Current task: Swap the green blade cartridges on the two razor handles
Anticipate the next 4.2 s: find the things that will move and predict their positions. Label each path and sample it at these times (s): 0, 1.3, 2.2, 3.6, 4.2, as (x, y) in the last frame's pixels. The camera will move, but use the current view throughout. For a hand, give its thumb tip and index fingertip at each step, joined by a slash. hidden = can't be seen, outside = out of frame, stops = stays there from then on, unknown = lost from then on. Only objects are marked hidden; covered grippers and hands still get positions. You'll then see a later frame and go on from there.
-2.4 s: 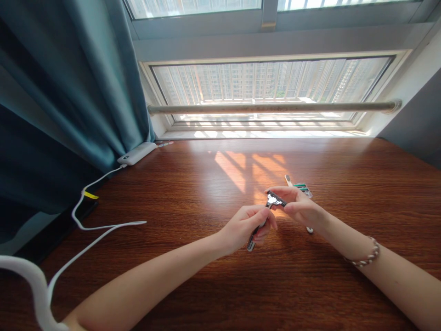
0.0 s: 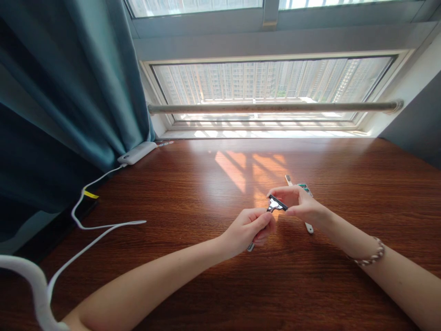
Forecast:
razor with green blade cartridge: (264, 220) (262, 215) (248, 201) (254, 204) (254, 203)
clear case of green blade cartridges: (304, 189) (304, 189) hidden (368, 181) (373, 191)
left hand: (272, 214)/(271, 232) (274, 213)/(268, 218) (251, 190)/(260, 197) (258, 192)/(265, 201) (257, 193)/(265, 202)
right hand: (284, 215)/(269, 196) (277, 205)/(272, 194) (286, 177)/(288, 185) (373, 188)/(371, 168) (382, 201)/(374, 177)

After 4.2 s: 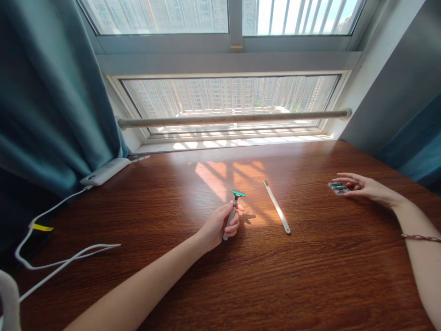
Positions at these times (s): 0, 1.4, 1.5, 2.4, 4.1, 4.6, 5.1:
razor with green blade cartridge: (232, 213) (233, 215) (233, 214) (233, 216) (326, 186) stops
white toothbrush-like handle: (277, 206) (277, 206) (277, 206) (301, 194) (345, 192) (340, 190) (337, 188)
left hand: (235, 202)/(243, 210) (237, 204)/(243, 211) (237, 204)/(244, 211) (237, 205)/(243, 211) (325, 180)/(330, 181) (324, 190)/(329, 188) (323, 193)/(332, 191)
right hand: (346, 195)/(338, 175) (293, 197)/(295, 203) (300, 195)/(301, 199) (298, 198)/(301, 196) (335, 201)/(338, 207) (329, 198)/(335, 200) (331, 199)/(334, 198)

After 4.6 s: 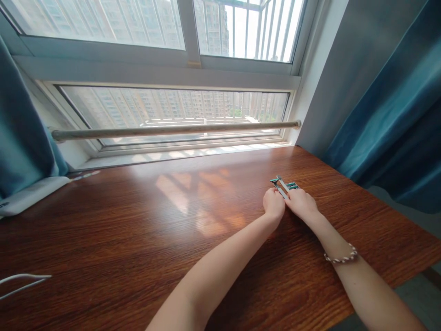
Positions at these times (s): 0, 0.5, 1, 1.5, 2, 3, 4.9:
razor with green blade cartridge: (279, 192) (279, 191) (281, 191) (280, 192) (280, 192) (279, 192) (270, 198)
white toothbrush-like handle: (287, 191) (285, 189) (285, 190) (284, 190) (285, 189) (285, 190) (277, 202)
right hand: (282, 199)/(288, 201) (285, 199)/(288, 199) (285, 199)/(289, 199) (286, 198)/(288, 199) (285, 198)/(287, 199) (285, 195)/(286, 198) (186, 320)/outside

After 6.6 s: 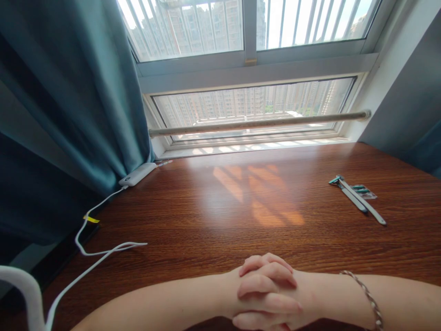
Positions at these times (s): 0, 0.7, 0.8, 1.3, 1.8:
left hand: (254, 265)/(254, 254) (251, 256)/(246, 256) (251, 258)/(247, 254) (252, 263)/(243, 252) (253, 264)/(245, 252)

